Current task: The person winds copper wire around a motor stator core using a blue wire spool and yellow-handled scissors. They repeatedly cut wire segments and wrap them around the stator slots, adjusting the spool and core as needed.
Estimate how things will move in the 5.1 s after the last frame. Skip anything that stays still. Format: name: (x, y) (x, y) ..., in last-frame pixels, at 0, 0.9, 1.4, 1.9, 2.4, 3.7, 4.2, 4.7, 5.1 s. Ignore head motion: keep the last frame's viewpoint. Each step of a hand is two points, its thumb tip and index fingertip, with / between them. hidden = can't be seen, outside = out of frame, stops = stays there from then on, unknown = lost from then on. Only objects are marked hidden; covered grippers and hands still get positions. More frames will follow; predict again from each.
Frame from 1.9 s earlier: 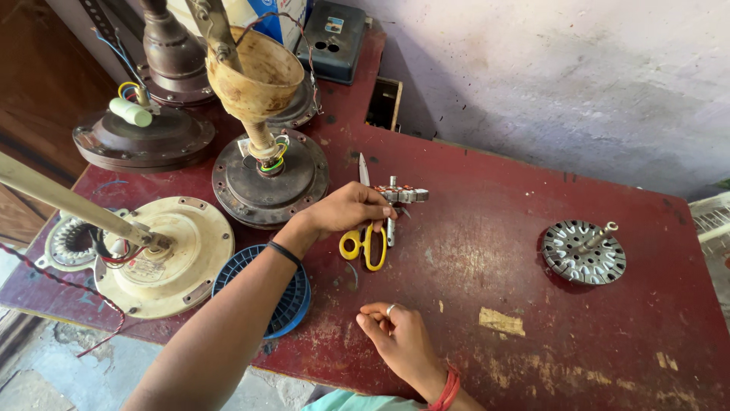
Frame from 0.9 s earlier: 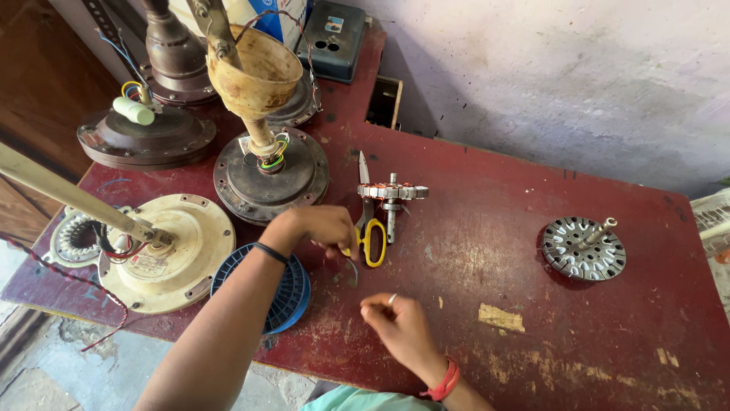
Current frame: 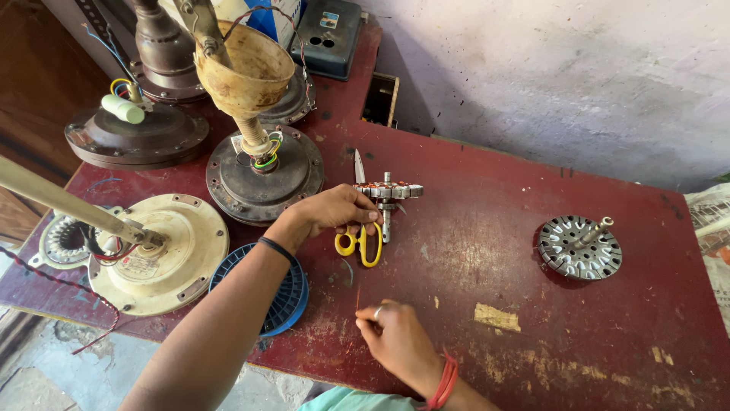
thin copper wire strand: (360, 285) (364, 281) (354, 281) (371, 235) (366, 273) (370, 267) (372, 269) (373, 272) (363, 269)
left hand: (376, 216)/(379, 224) (380, 216)/(384, 223) (339, 198)/(342, 209) (354, 259)/(364, 265) (371, 216)/(380, 219) (357, 231)/(359, 227) (364, 209)/(364, 208) (322, 262)/(307, 244) (301, 347)/(297, 261)
right hand: (358, 318)/(358, 313) (358, 322)/(362, 326) (360, 324)/(360, 325) (378, 223)/(379, 213) (367, 303)/(365, 300) (378, 304)/(380, 310) (399, 301)/(401, 306) (351, 318)/(353, 316) (328, 313)/(340, 264)

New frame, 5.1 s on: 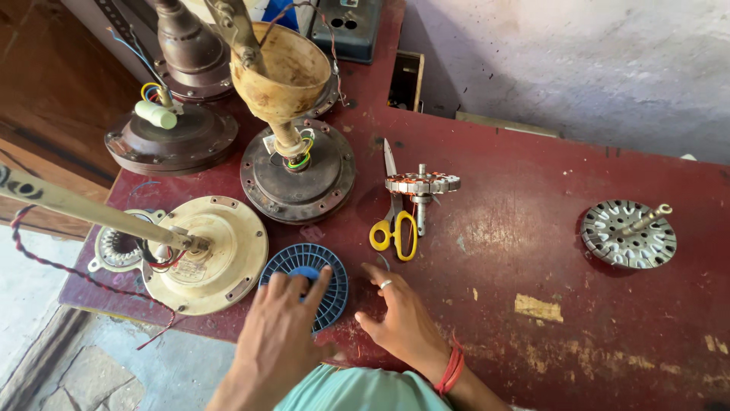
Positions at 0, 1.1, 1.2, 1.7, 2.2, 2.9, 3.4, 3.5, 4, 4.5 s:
blue spool of copper wire: (305, 288) (348, 189) (353, 216) (337, 229) (340, 192) (308, 280) (299, 290) stops
thin copper wire strand: (393, 271) (361, 265) (388, 254) (365, 250) (358, 235) (400, 216) (374, 218) (379, 220) (382, 219) (403, 217)
left hand: (336, 350)/(325, 264) (361, 199)/(308, 151) (360, 224)/(327, 171) (350, 239)/(320, 181) (333, 202)/(282, 160) (316, 317)/(339, 257) (329, 313)/(324, 260) (336, 263)/(328, 230) (384, 202)/(383, 200) (396, 244)/(400, 243)
right hand: (359, 314)/(368, 264) (363, 299)/(368, 299) (415, 278)/(410, 268) (384, 269)/(371, 268) (367, 250)/(362, 240) (413, 198)/(404, 203) (380, 204)/(372, 205) (384, 214)/(375, 217) (384, 233)/(384, 233) (408, 211)/(409, 200)

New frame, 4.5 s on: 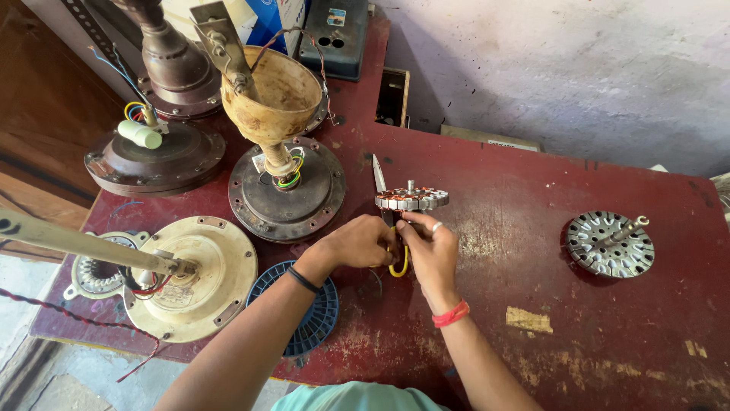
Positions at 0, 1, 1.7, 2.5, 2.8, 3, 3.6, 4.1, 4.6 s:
blue spool of copper wire: (294, 308) (294, 308) (294, 308) (294, 308) (291, 310) (303, 303) (336, 277) (297, 310) (309, 321)
thin copper wire strand: (397, 231) (400, 243) (400, 242) (383, 286) (376, 306) (368, 326) (366, 279) (364, 269) (382, 228)
left hand: (390, 258)/(394, 257) (387, 246)/(394, 248) (387, 266)/(391, 269) (352, 264)/(349, 248) (300, 364)/(313, 288) (296, 362)/(325, 279) (341, 285)/(326, 223) (319, 367)/(328, 280) (373, 210)/(390, 177)
right hand: (402, 225)/(403, 214) (406, 249)/(402, 250) (407, 241)/(404, 238) (327, 353)/(335, 326) (337, 362)/(338, 358) (382, 325)/(376, 326) (383, 284)/(370, 286) (369, 278)/(368, 269) (384, 224)/(380, 226)

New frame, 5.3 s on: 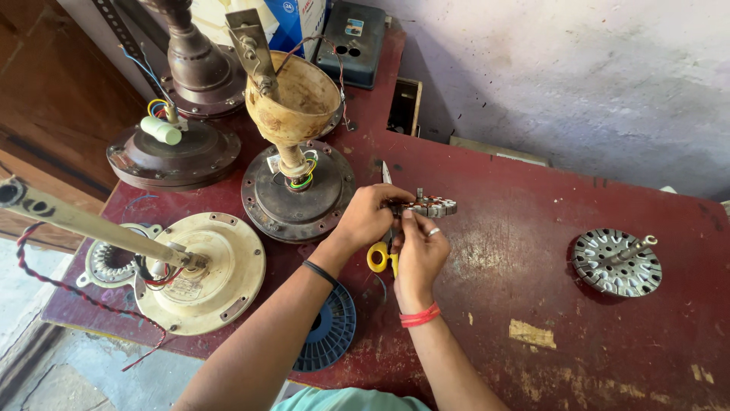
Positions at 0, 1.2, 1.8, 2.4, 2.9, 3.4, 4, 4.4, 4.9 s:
thin copper wire strand: (403, 213) (402, 260) (411, 242) (414, 248) (400, 305) (403, 253) (414, 263) (407, 240) (407, 221)
left hand: (388, 211)/(409, 197) (411, 245)/(411, 249) (402, 252)/(407, 245) (402, 263)/(405, 270) (409, 244)/(417, 242) (398, 291)/(401, 301) (392, 263)/(403, 274) (393, 261)/(397, 273) (391, 238)/(395, 248)
right hand: (408, 213)/(403, 212) (404, 277)/(397, 271) (413, 238)/(410, 239) (422, 242)/(424, 233) (405, 333)/(403, 332) (404, 241)/(402, 236) (423, 264)/(421, 273) (412, 230)/(409, 229) (418, 209)/(414, 205)

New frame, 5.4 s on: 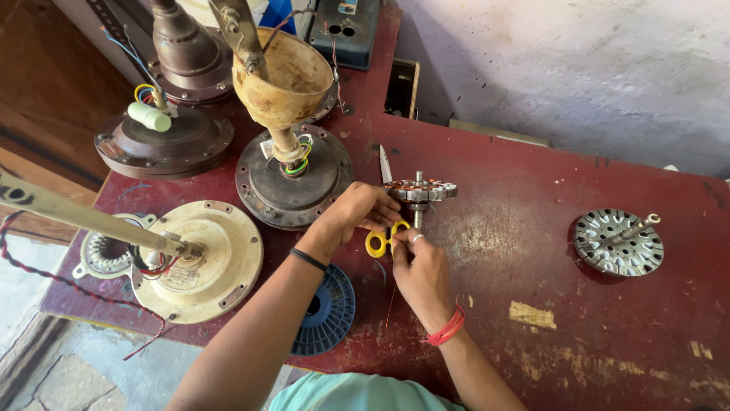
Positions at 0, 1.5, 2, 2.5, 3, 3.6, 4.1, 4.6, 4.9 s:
blue spool of copper wire: (313, 309) (313, 309) (313, 309) (313, 309) (313, 309) (302, 308) (326, 274) (336, 233) (346, 215)
thin copper wire strand: (395, 245) (402, 231) (403, 278) (406, 249) (404, 255) hidden hidden hidden (338, 272)
left hand: (384, 197)/(395, 208) (389, 256)/(393, 265) (405, 223)/(412, 232) (390, 260)/(395, 267) (387, 213)/(387, 208) (295, 362)/(321, 286) (324, 274)/(309, 227) (307, 213)/(306, 203) (325, 205)/(296, 171)
right hand: (396, 242)/(396, 239) (411, 225)/(406, 225) (406, 309)/(400, 303) (413, 252)/(406, 247) (411, 300)/(414, 283) (324, 354)/(335, 339) (339, 338)/(378, 301) (339, 319)/(352, 243) (338, 285)/(320, 294)

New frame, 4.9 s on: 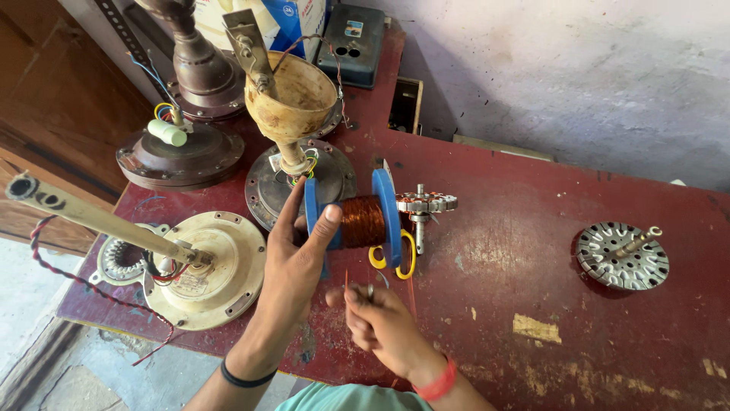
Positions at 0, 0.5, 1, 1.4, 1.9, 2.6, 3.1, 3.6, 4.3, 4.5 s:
blue spool of copper wire: (355, 220) (360, 233) (300, 284) (308, 301) stops
thin copper wire strand: (347, 277) (365, 274) (397, 256) (412, 235) (405, 203) (409, 255) (413, 235) (410, 270) (405, 282) (419, 246)
left hand: (334, 210)/(308, 179) (319, 218)/(317, 176) (343, 305)/(324, 241) (345, 340)/(324, 271) (386, 193)/(393, 184) (411, 242)/(412, 242) (405, 247)/(411, 241) (407, 241)/(413, 242) (412, 228)/(419, 229) (400, 249)/(410, 252)
right hand: (346, 289)/(329, 298) (364, 280)/(365, 282) (401, 259)/(397, 251) (412, 237)/(419, 227) (414, 210)/(411, 204) (415, 270)/(408, 262) (421, 236)/(415, 236) (412, 294)/(405, 289) (403, 310)/(401, 302) (427, 247)/(430, 238)

